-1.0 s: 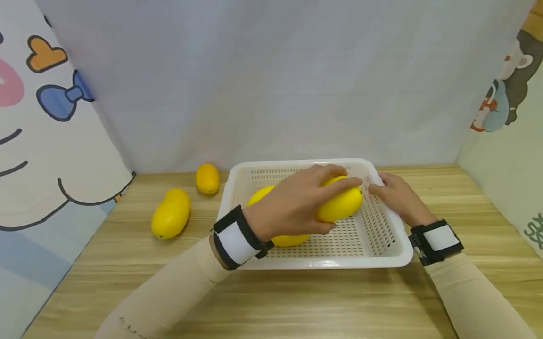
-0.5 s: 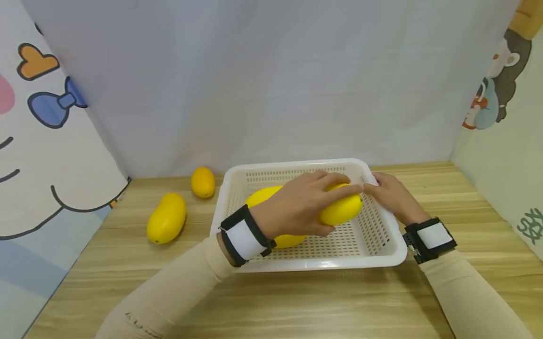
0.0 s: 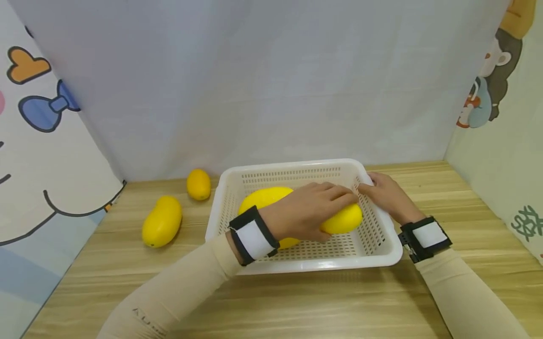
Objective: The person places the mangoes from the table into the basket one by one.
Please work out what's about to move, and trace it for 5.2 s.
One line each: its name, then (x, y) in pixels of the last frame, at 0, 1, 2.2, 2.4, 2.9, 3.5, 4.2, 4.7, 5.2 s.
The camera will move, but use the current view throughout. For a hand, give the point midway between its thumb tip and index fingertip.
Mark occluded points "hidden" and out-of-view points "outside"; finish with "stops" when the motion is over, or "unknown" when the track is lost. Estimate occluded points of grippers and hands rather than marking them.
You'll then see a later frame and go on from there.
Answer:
long curved yellow mango: (337, 216) (340, 226) (339, 233) stops
left hand: (337, 216) (343, 228) (347, 238) stops

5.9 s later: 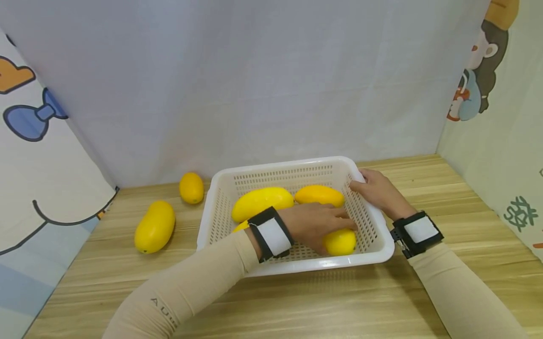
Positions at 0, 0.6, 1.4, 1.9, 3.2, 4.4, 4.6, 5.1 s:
left hand: (337, 238) (339, 237) (343, 234) (343, 214) (332, 189) (300, 164) (284, 159) (249, 158)

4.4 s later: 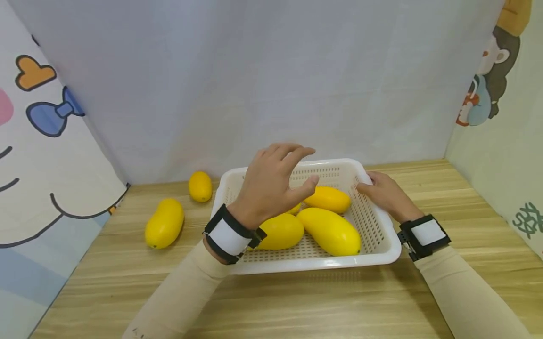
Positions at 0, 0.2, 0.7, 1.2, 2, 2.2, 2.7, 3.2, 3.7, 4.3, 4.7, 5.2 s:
left hand: (308, 165) (293, 160) (259, 158) (242, 160) (221, 165) (217, 167) (209, 169) (192, 167) (185, 169) (178, 181) (179, 186) (181, 194)

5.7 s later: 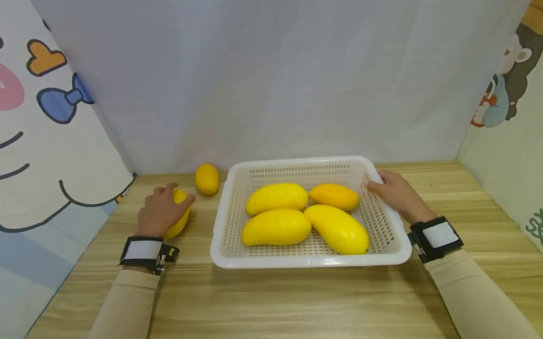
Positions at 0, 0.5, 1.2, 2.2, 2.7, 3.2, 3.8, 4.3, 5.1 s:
plump yellow mango: (173, 215) (173, 214) (171, 215) (170, 212) (169, 208) (168, 201) (166, 195) (166, 191) (164, 185)
left hand: (188, 190) (187, 192) (185, 196) (182, 194) (181, 192) (179, 184) (177, 177) (178, 174) (182, 166)

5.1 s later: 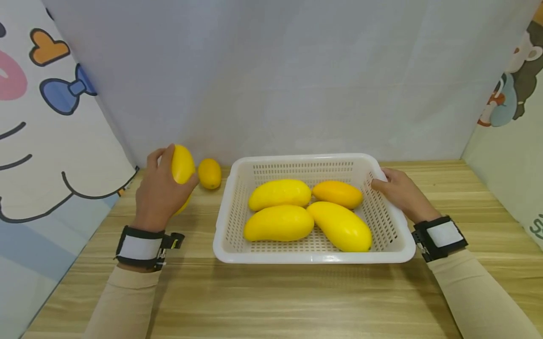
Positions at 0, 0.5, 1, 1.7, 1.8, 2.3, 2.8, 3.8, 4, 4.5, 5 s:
plump yellow mango: (179, 177) (183, 173) (190, 168) (201, 165) (202, 166) (208, 164) (217, 164) (236, 171) (238, 171) (244, 173) (246, 173)
left hand: (185, 161) (189, 157) (197, 156) (208, 156) (209, 156) (215, 156) (223, 159) (242, 168) (245, 169) (251, 172) (251, 171)

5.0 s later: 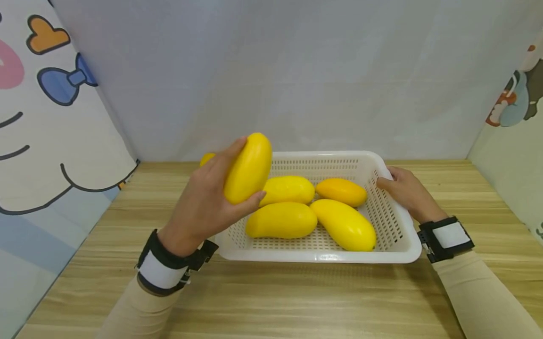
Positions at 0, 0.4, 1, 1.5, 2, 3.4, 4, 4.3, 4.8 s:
plump yellow mango: (247, 169) (250, 174) (250, 174) (252, 176) (262, 175) (296, 199) (302, 223) (303, 227) (304, 229)
left hand: (252, 167) (256, 172) (255, 172) (256, 173) (266, 172) (299, 194) (307, 213) (308, 219) (308, 222)

